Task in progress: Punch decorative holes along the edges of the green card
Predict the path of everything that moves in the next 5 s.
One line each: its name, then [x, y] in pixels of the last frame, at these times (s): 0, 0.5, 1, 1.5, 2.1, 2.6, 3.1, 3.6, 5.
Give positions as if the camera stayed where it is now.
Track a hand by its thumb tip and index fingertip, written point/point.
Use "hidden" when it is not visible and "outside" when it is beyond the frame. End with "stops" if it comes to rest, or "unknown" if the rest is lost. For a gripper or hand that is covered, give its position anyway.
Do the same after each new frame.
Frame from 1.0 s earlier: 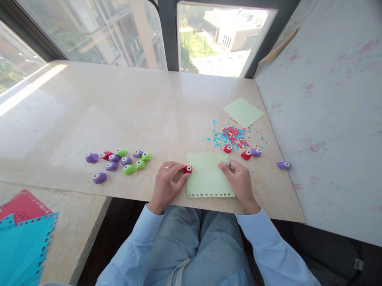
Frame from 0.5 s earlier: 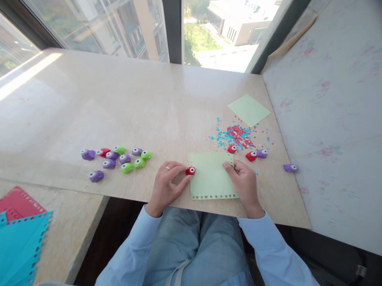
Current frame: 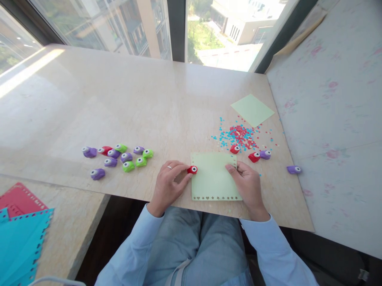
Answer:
left hand: [190, 173]/[191, 168] [191, 174]/[192, 168] [192, 176]/[193, 171] [191, 175]/[192, 169] [191, 176]/[192, 170] [192, 176]/[192, 170] [192, 175]/[192, 170] [190, 173]/[189, 167] [201, 180]/[184, 170]
right hand: [227, 166]/[227, 170] [227, 165]/[226, 167] [228, 165]/[226, 167] [227, 166]/[227, 169] [228, 166]/[227, 168] [228, 166]/[226, 167] [227, 165]/[227, 169] [227, 166]/[229, 172] [229, 166]/[236, 176]

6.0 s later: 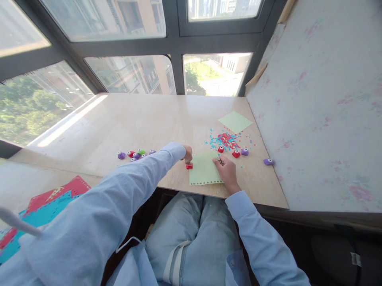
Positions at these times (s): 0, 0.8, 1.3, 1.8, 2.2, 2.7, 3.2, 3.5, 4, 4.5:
red craft punch: [189, 166] [184, 166] [172, 160] [169, 155] [163, 161] hidden hidden hidden hidden hidden
left hand: [187, 167]/[188, 159] [186, 167]/[180, 158] [176, 157]/[173, 152] [166, 157]/[169, 155] [161, 163]/[163, 160] [172, 161]/[174, 159] [173, 161]/[173, 162] [180, 154]/[180, 154] [204, 140]/[203, 142] [203, 136]/[204, 134]
right hand: [215, 159]/[219, 166] [215, 160]/[220, 166] [218, 159]/[220, 164] [222, 158]/[228, 166] [221, 158]/[227, 167] [221, 158]/[227, 166] [221, 159]/[227, 166] [219, 162]/[225, 169] stops

